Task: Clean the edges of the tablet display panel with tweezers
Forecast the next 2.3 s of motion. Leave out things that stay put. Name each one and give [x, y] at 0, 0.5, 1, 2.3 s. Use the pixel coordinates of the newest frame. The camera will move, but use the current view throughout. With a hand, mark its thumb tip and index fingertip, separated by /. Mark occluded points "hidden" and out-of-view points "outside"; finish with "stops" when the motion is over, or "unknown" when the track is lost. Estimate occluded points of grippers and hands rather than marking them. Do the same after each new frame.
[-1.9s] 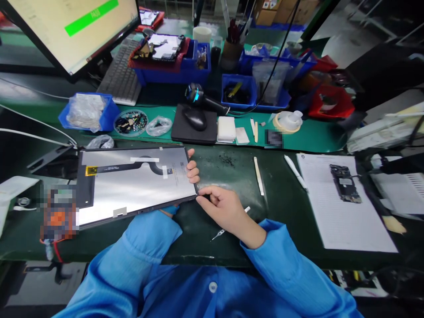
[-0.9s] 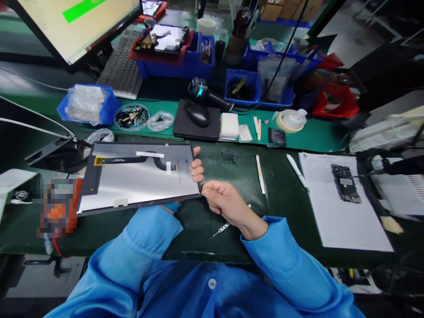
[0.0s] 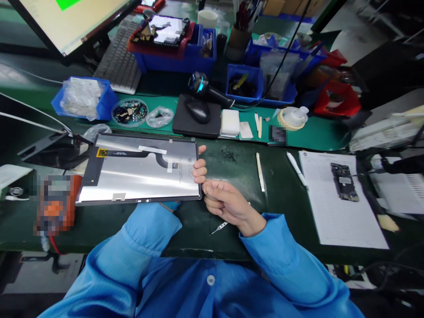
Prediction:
tablet display panel: [140, 169] [134, 173] [131, 178] [137, 165]
left hand: [185, 152]/[202, 149] [180, 149]/[198, 139] [165, 142]/[198, 139] [187, 147]/[205, 145]
right hand: [205, 187]/[210, 195] [213, 174]/[211, 177] [194, 193]/[193, 187] [203, 187]/[206, 197]

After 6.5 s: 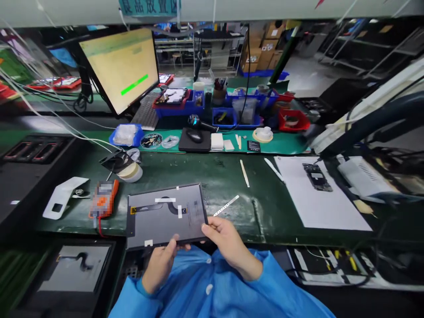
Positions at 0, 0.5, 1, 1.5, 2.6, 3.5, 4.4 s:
tablet display panel: [167, 216] [150, 214] [151, 210] stops
metal tweezers: [227, 206] [225, 208] [217, 212] [221, 209] [209, 216] [196, 212] [196, 213]
cream plastic stick: [244, 173] [244, 173] [244, 173] [244, 173] [244, 173] [237, 201] [229, 214]
left hand: [176, 241]/[184, 246] [162, 223]/[166, 222] [195, 233]/[197, 230] [219, 240]/[221, 233] [207, 217]/[212, 213] [205, 217]/[207, 216] [206, 217]/[208, 217]
right hand: [200, 226]/[198, 233] [227, 215]/[222, 206] [220, 211]/[221, 212] [222, 212]/[221, 211] [220, 212]/[216, 218] [226, 209]/[226, 204] [220, 215]/[216, 219]

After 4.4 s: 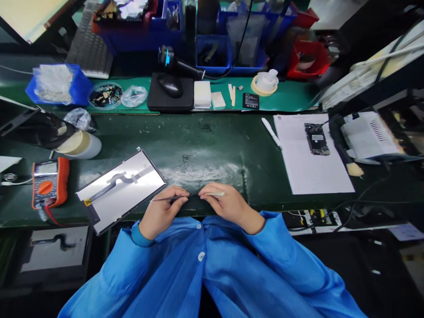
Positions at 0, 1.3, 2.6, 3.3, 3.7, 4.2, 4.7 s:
metal tweezers: [171, 198] [155, 195] [141, 205] [150, 201] [175, 190] [205, 178] [203, 174]
cream plastic stick: [213, 193] [218, 178] [197, 146] [244, 145] [253, 150] stops
left hand: [186, 197]/[189, 196] [168, 193]/[171, 191] [156, 201]/[162, 200] [160, 201]/[166, 195] [168, 215]/[191, 220] [96, 231]/[121, 231] [90, 233]/[112, 232]
right hand: [203, 194]/[198, 198] [205, 186]/[202, 189] [189, 150]/[185, 150] [241, 155]/[239, 149] [175, 218]/[161, 215] [196, 183]/[196, 182] [190, 181]/[189, 180]

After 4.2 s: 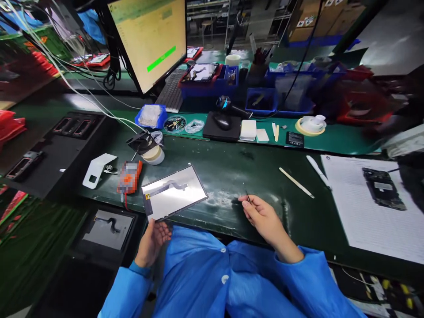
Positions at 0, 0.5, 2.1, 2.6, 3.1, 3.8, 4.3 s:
tablet display panel: [174, 193] [174, 195] hidden [234, 147] stops
metal tweezers: [248, 198] [246, 194] [280, 155] [280, 155] [288, 152] [309, 149] [319, 148]
right hand: [241, 200]/[237, 200] [235, 197]/[231, 196] [263, 154]/[263, 163] [265, 156]/[261, 164] [269, 152]/[267, 155] [289, 144]/[287, 152] [300, 142]/[293, 155]

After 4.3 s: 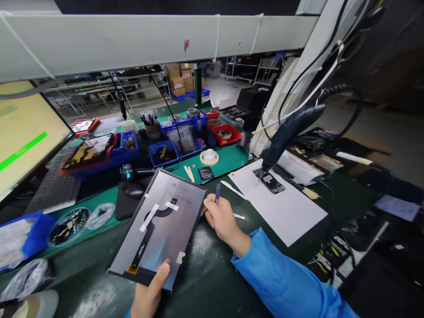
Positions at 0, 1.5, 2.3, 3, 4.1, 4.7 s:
tablet display panel: [159, 227] [126, 246] [126, 245] [129, 244] [178, 258] [170, 241]
metal tweezers: [217, 194] [184, 246] [188, 236] [200, 217] [200, 211] [205, 214]
left hand: [165, 264]/[165, 258] [151, 253]/[154, 238] [156, 256]/[159, 245] [163, 261]/[165, 252] [172, 301]/[181, 287] [157, 257]/[158, 260]
right hand: [202, 198]/[206, 209] [164, 267]/[166, 258] [170, 250]/[173, 257] [184, 227]/[182, 223] [186, 228]/[189, 229] [188, 230]/[184, 227]

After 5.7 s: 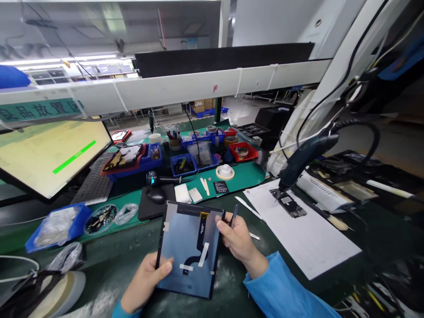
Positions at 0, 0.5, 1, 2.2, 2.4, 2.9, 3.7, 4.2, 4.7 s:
tablet display panel: [189, 248] [183, 273] [166, 285] [164, 290] [165, 290] [168, 285] [167, 289] [173, 290] [168, 289]
metal tweezers: [234, 216] [224, 213] hidden hidden hidden hidden hidden hidden hidden
right hand: [216, 221]/[214, 227] [205, 220]/[214, 234] [201, 221]/[199, 235] [201, 232]/[196, 233] [203, 234]/[196, 233] [200, 232]/[196, 233] [198, 232]/[194, 232] [202, 235]/[196, 235] [199, 234]/[194, 233]

